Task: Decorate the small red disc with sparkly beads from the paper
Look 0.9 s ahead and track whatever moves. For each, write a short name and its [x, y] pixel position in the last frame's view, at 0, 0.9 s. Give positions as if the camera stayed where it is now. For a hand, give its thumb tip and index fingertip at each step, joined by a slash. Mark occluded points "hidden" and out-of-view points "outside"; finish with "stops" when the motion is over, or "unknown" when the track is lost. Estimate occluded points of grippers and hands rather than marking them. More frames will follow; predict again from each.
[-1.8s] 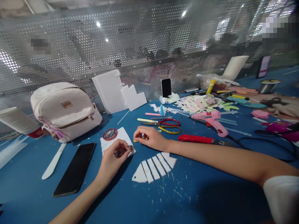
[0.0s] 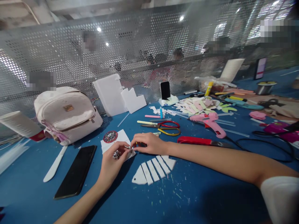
left hand: [129, 150]/[129, 148] [136, 163]/[144, 164]
right hand: [134, 150]/[132, 148] [140, 127]/[143, 128]

